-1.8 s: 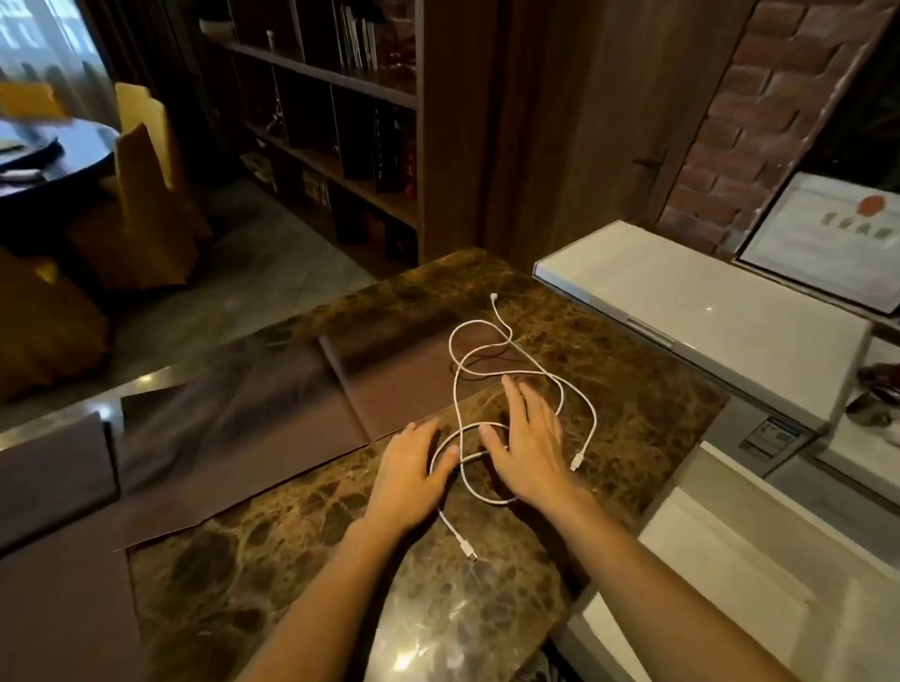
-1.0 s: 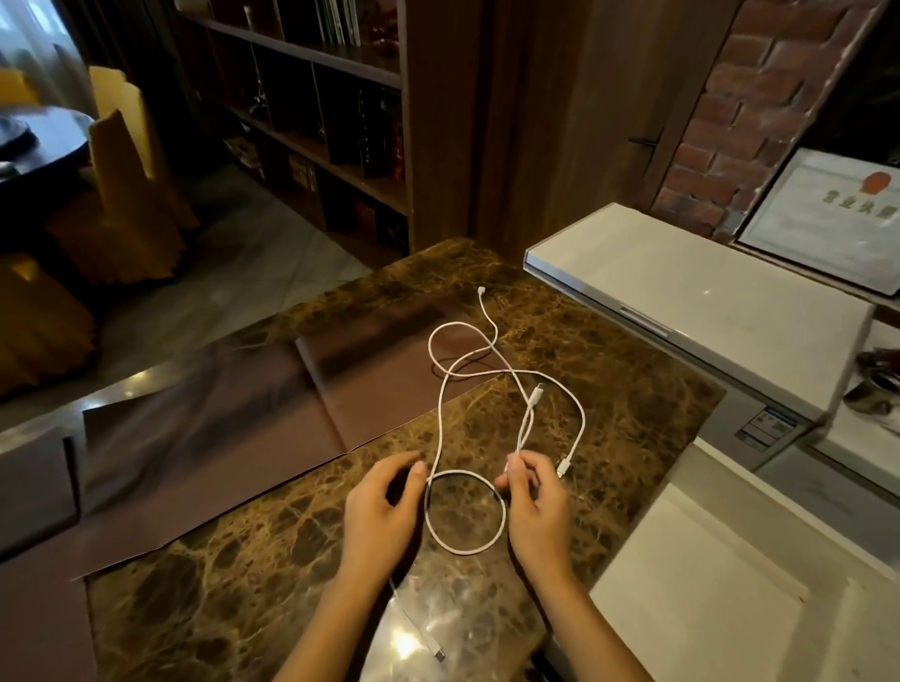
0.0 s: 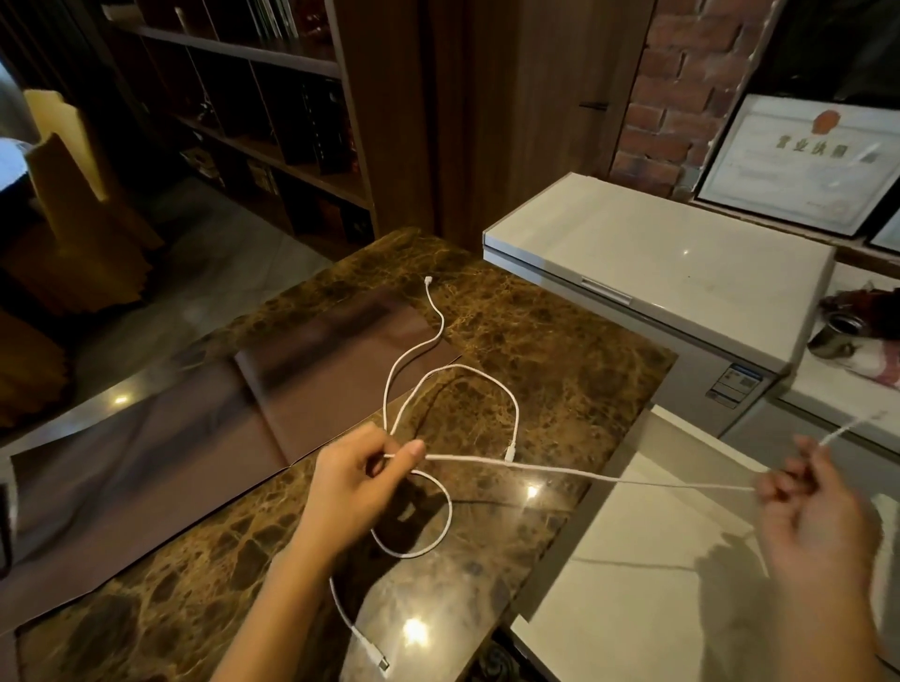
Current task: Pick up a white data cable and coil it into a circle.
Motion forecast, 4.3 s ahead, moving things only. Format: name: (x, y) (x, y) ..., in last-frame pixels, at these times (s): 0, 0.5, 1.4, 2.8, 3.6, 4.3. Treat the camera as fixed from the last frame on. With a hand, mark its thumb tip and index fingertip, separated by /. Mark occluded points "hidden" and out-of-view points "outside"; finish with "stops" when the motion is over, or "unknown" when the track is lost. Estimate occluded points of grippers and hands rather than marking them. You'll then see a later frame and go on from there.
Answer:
white data cable: (485, 460) (492, 451) (266, 386) (324, 442) (414, 563) (391, 591)
left hand: (418, 442)/(403, 466) (447, 324)/(438, 356) (242, 354)/(251, 342) (472, 400)/(434, 437) (520, 517)/(525, 561) (534, 559)/(521, 593)
right hand: (814, 443)/(807, 437) (469, 378)/(437, 373) (457, 358)/(457, 401) (451, 461)/(429, 496) (534, 401)/(508, 417) (535, 424)/(519, 446)

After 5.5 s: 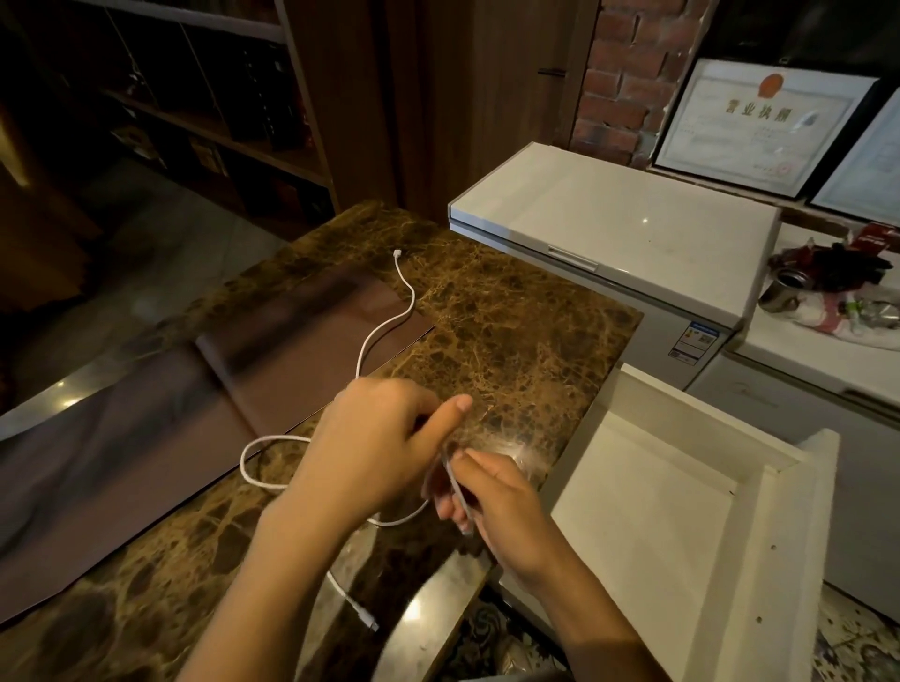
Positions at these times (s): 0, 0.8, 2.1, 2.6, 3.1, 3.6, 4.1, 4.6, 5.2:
white data cable: (443, 471) (435, 451) (460, 457) (430, 485) (450, 448) (489, 411) (476, 433) (421, 472) (435, 445)
left hand: (471, 390)/(423, 442) (451, 435)/(472, 463) (475, 428)/(465, 479) (484, 366)/(418, 426) (458, 404)/(458, 460) (503, 453)/(510, 514) (479, 446)/(444, 501) (453, 350)/(382, 407) (456, 337)/(404, 405)
right hand: (447, 443)/(421, 491) (455, 397)/(437, 425) (450, 404)/(430, 446) (434, 437)/(404, 497) (449, 395)/(439, 444) (498, 312)/(474, 339) (461, 372)/(437, 411) (417, 424)/(382, 485) (427, 403)/(422, 466)

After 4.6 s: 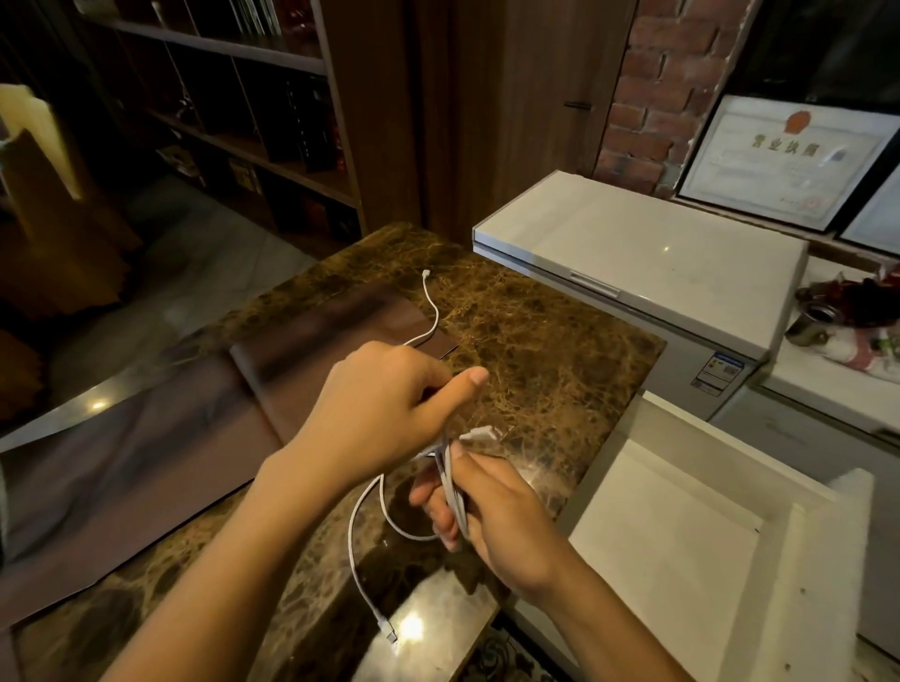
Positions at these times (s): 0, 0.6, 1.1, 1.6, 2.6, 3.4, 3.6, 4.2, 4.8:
white data cable: (450, 485) (465, 459) (493, 379) (508, 417) (454, 491) (501, 448) (502, 448) (494, 474) (497, 471)
left hand: (485, 368)/(415, 420) (488, 356)/(434, 420) (504, 439)/(506, 473) (514, 472)/(491, 513) (488, 378)/(428, 433) (465, 447)/(505, 487) (471, 461)/(501, 477) (473, 470)/(494, 492) (469, 455)/(478, 491)
right hand: (446, 439)/(411, 496) (461, 418)/(455, 478) (510, 314)/(493, 350) (486, 358)/(468, 390) (449, 430)/(419, 498) (504, 403)/(527, 471) (510, 400)/(536, 470) (488, 441)/(486, 504) (544, 421)/(502, 474)

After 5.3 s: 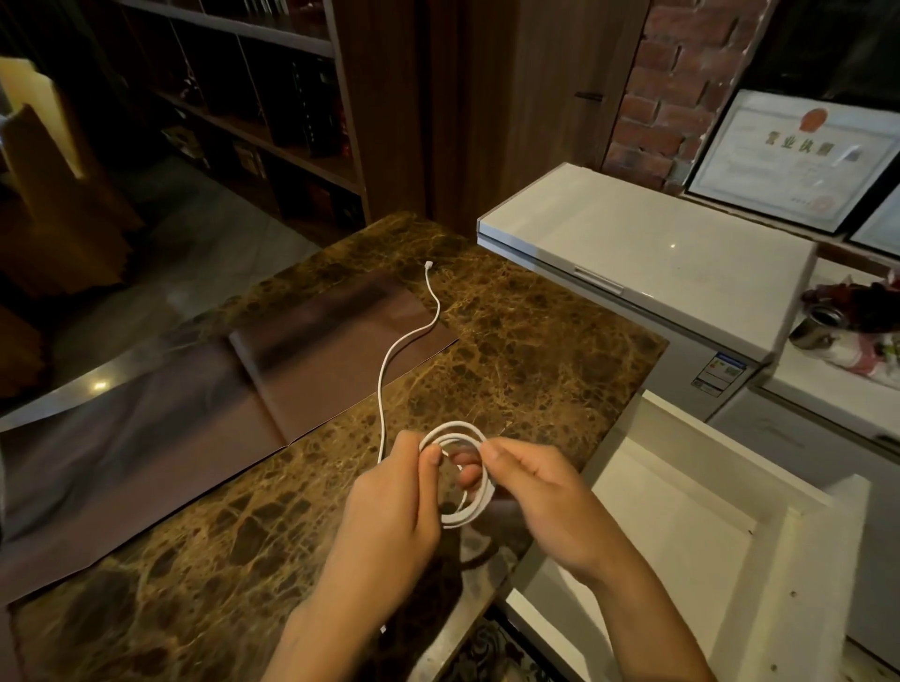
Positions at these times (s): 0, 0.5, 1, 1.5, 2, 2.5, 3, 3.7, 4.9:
white data cable: (454, 472) (442, 461) (447, 468) (467, 476) (461, 482) (481, 479) (456, 489) (446, 497) (452, 478)
left hand: (438, 448)/(440, 470) (426, 435)/(430, 447) (435, 443)/(440, 459) (430, 453)/(464, 449) (457, 474)/(466, 453) (471, 524)/(472, 442) (419, 456)/(429, 451) (405, 447)/(438, 457) (426, 463)/(438, 443)
right hand: (485, 441)/(456, 474) (471, 469)/(447, 450) (460, 447)/(435, 444) (480, 421)/(451, 425) (468, 425)/(446, 411) (490, 423)/(466, 423) (472, 439)/(453, 436) (465, 452)/(446, 446) (467, 486)/(469, 472)

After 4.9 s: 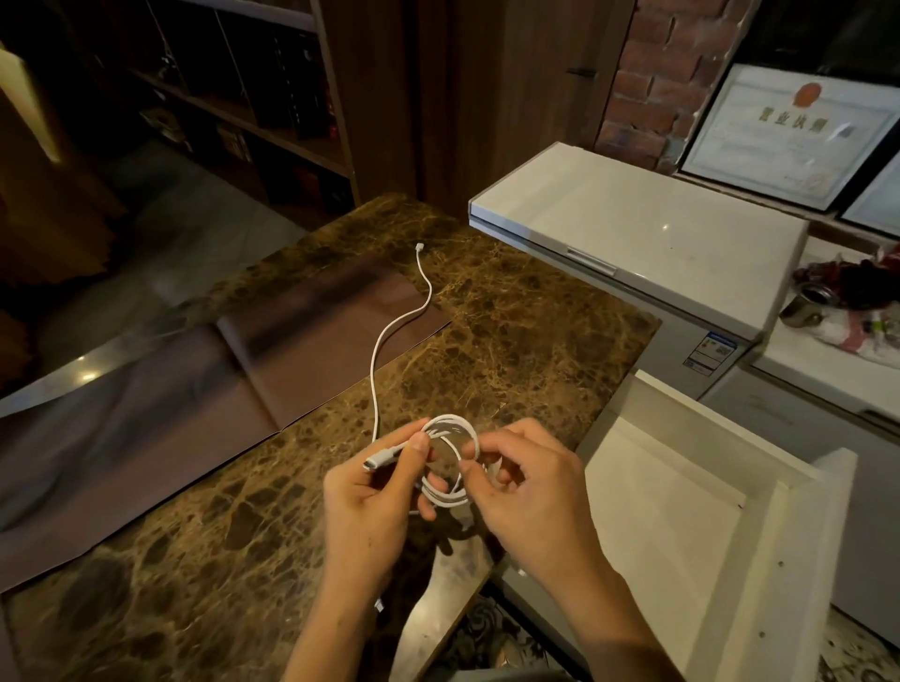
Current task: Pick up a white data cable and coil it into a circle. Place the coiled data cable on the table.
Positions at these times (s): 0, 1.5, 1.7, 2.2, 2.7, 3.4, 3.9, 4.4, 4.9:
white data cable: (446, 458) (458, 460) (461, 468) (441, 476) (431, 497) (173, 558) (143, 578) stops
left hand: (419, 444)/(431, 424) (416, 437)/(440, 435) (417, 446)/(442, 448) (407, 477)/(412, 452) (395, 506)/(399, 481) (131, 581)/(117, 553) (107, 586)/(110, 559) (114, 569)/(121, 560) (246, 492)/(244, 477)
right hand: (461, 466)/(463, 452) (544, 425)/(545, 406) (549, 428)/(552, 409) (449, 479)/(459, 431) (450, 492)/(455, 448) (188, 541)/(187, 517) (160, 547)/(156, 546) (171, 543)/(178, 518) (302, 469)/(297, 458)

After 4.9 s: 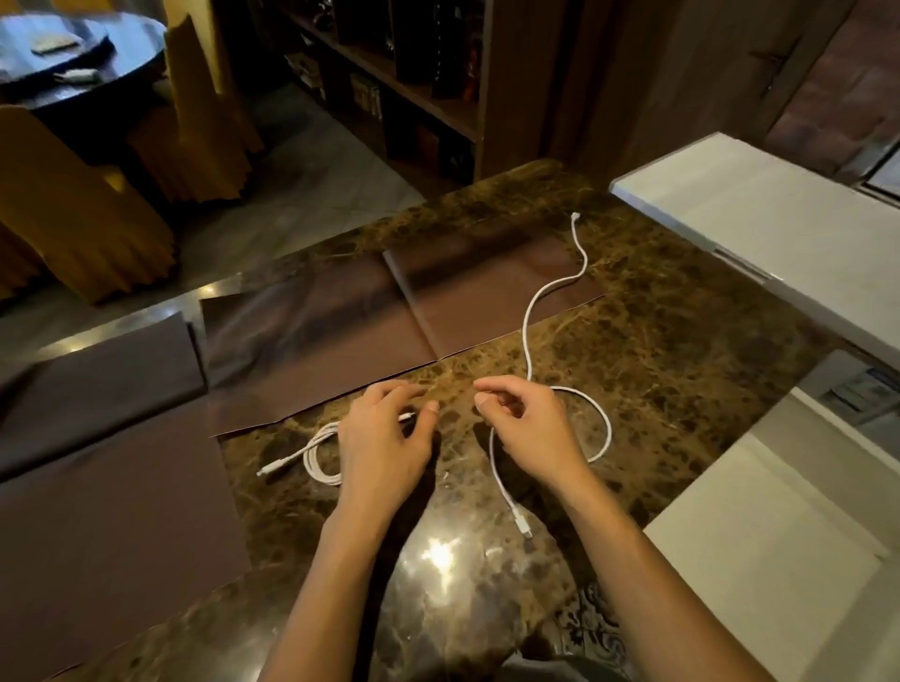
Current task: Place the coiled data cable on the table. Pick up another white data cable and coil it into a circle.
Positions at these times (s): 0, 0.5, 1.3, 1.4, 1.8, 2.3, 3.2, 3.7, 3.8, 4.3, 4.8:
white data cable: (541, 387) (529, 395) (558, 373) (569, 373) (600, 362) (642, 313) (678, 239) (671, 236) (715, 259) (719, 231) (704, 254)
left hand: (433, 401)/(426, 389) (524, 426)/(530, 389) (499, 380)/(500, 355) (504, 384)/(509, 357) (589, 382)/(584, 350) (668, 273)/(677, 269) (680, 217)/(675, 215) (660, 221)/(672, 180) (733, 257)/(746, 226) (716, 247)/(738, 206) (717, 269)/(731, 233)
right hand: (479, 394)/(472, 384) (562, 409)/(561, 392) (679, 465)/(662, 469) (705, 449)/(689, 450) (684, 409)/(687, 386) (707, 275)/(685, 284) (749, 216)/(731, 271) (779, 239)/(757, 284) (760, 231)/(737, 278) (782, 233)/(760, 279) (769, 246)/(746, 290)

